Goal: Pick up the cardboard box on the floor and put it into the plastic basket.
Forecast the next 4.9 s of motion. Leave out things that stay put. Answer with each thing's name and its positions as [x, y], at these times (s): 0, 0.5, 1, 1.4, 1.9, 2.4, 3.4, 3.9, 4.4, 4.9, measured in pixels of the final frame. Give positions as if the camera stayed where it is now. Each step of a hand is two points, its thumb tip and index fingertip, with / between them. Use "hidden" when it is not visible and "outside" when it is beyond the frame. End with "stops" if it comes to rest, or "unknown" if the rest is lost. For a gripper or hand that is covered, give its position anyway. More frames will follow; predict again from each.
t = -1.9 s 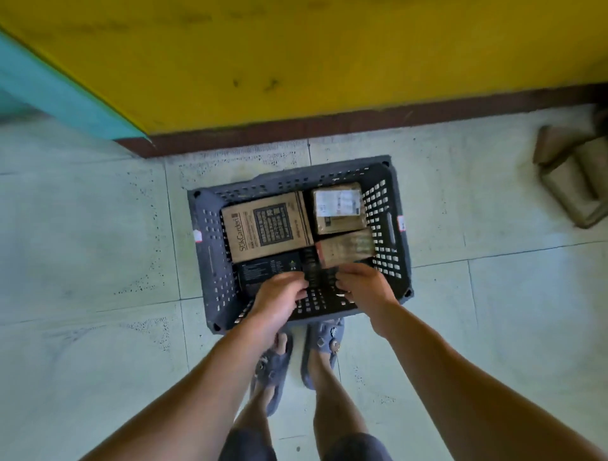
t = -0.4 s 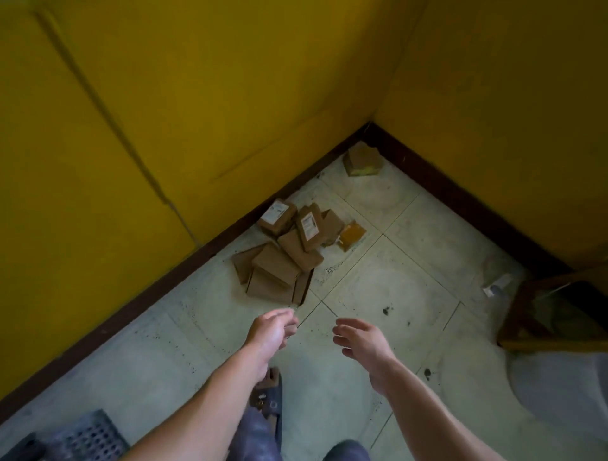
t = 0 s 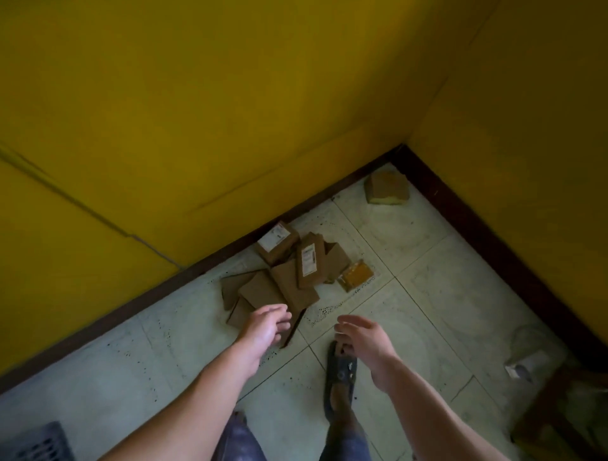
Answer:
cardboard box with white and red shipping label: [276, 242] [276, 242] [276, 242] [276, 241] [281, 238] [261, 271] outside outside outside outside
left hand: [283, 308]/[289, 305] [282, 267]/[286, 267] [274, 266]/[274, 263] [274, 253]/[276, 255] [272, 251]/[271, 247] [244, 296]/[240, 283] outside outside outside outside
right hand: [340, 328]/[333, 320] [334, 274]/[329, 279] [298, 248]/[297, 246] [292, 234]/[297, 230] [301, 233]/[305, 233] [293, 260]/[295, 258] outside outside outside outside

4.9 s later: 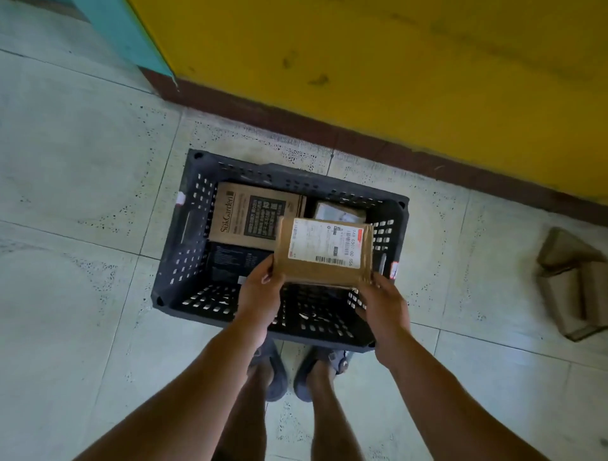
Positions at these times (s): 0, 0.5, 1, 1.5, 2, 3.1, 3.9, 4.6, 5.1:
cardboard box with white and red shipping label: [324, 251] [349, 226] [348, 226] [357, 232] stops
left hand: [286, 270]/[293, 256] [316, 240]/[317, 223] [315, 236]/[311, 226] [360, 246]/[360, 238] [595, 363]/[599, 358] outside outside outside outside
right hand: [357, 274]/[350, 273] [362, 256]/[365, 246] [360, 258]/[361, 249] [402, 279]/[407, 265] outside outside outside outside outside

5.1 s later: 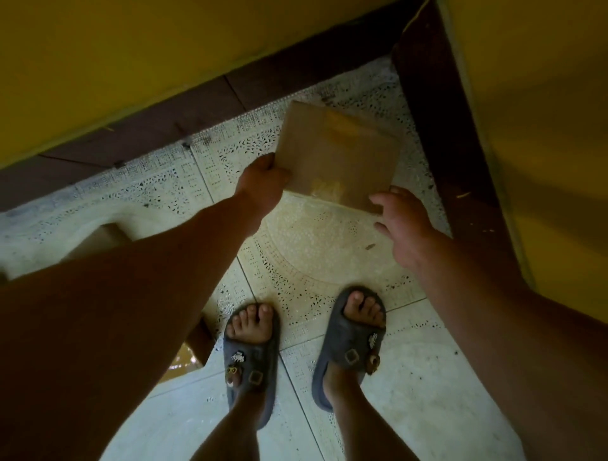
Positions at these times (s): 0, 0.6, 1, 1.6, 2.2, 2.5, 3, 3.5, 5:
cardboard box with yellow tape strips: [337, 157] hidden hidden hidden hidden hidden hidden hidden outside

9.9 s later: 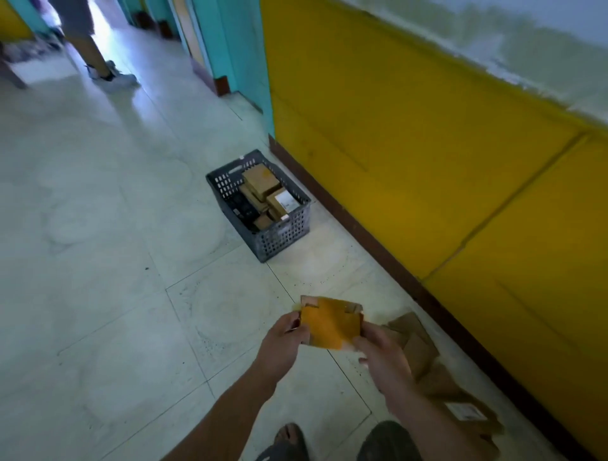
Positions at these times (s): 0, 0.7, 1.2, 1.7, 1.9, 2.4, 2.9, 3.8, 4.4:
small box wrapped in orange tape: [331, 322] [238, 173] [235, 159] [248, 199] [251, 217] [257, 231] [260, 231] [260, 227] [259, 224]
left hand: [308, 325]/[302, 309] [225, 170]/[224, 167] [225, 146]/[227, 147] [246, 190]/[243, 193] [248, 208]/[244, 211] [253, 221]/[253, 224] [255, 221]/[253, 224] [280, 185]/[280, 187] [316, 244]/[317, 248]
right hand: [353, 330]/[353, 319] [251, 166]/[252, 166] [244, 158]/[244, 157] [253, 196]/[250, 194] [252, 214]/[251, 214] [256, 227]/[256, 233] [254, 226]/[258, 232] [273, 199]/[280, 202] [306, 265]/[313, 271]

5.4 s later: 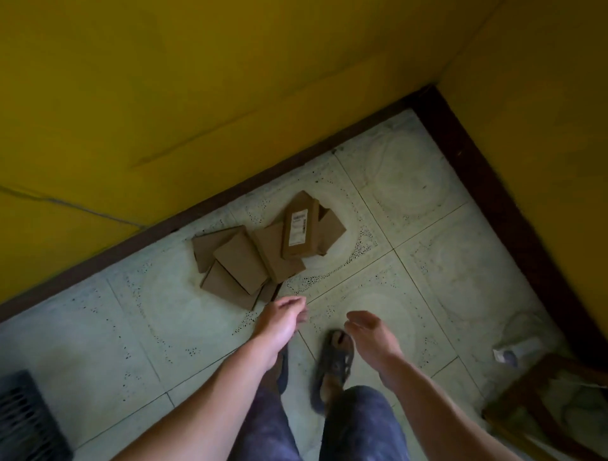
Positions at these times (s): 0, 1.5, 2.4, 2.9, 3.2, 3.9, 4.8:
small plain brown cardboard box: [329, 230] [320, 242] outside outside outside outside outside
left hand: [302, 300]/[308, 298] [302, 240]/[299, 242] outside outside outside outside outside
right hand: [348, 323]/[344, 318] [341, 228]/[342, 231] outside outside outside outside outside

